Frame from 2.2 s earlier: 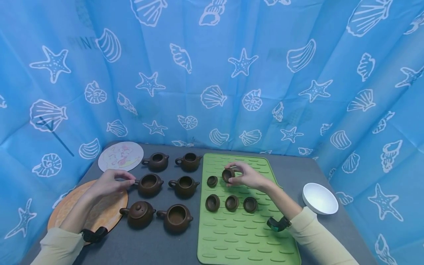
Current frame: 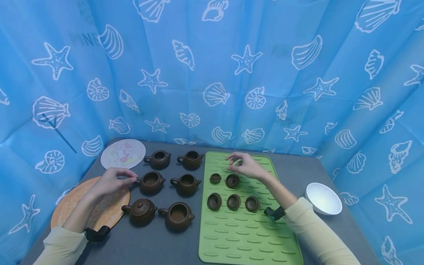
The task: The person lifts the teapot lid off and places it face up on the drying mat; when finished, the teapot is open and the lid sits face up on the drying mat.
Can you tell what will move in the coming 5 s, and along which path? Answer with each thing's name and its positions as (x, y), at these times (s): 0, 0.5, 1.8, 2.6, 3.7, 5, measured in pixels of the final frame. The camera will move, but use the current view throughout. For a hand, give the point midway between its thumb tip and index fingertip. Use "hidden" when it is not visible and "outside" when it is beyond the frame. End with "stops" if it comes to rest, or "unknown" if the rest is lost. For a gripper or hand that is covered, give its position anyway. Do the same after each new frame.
brown clay teapot lid: (140, 207) (140, 207) (140, 207) (140, 207) (139, 208) (192, 180)
left hand: (140, 179) (140, 179) (130, 189) (133, 206) stops
right hand: (231, 165) (218, 175) (215, 173) (175, 180) (143, 205) (191, 177)

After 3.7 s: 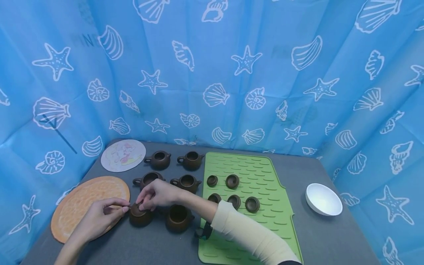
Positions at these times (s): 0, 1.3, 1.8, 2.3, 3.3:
brown clay teapot lid: (139, 208) (192, 180) (222, 168) (247, 171) (249, 182)
right hand: (143, 205) (191, 177) (225, 164) (250, 171) (249, 184)

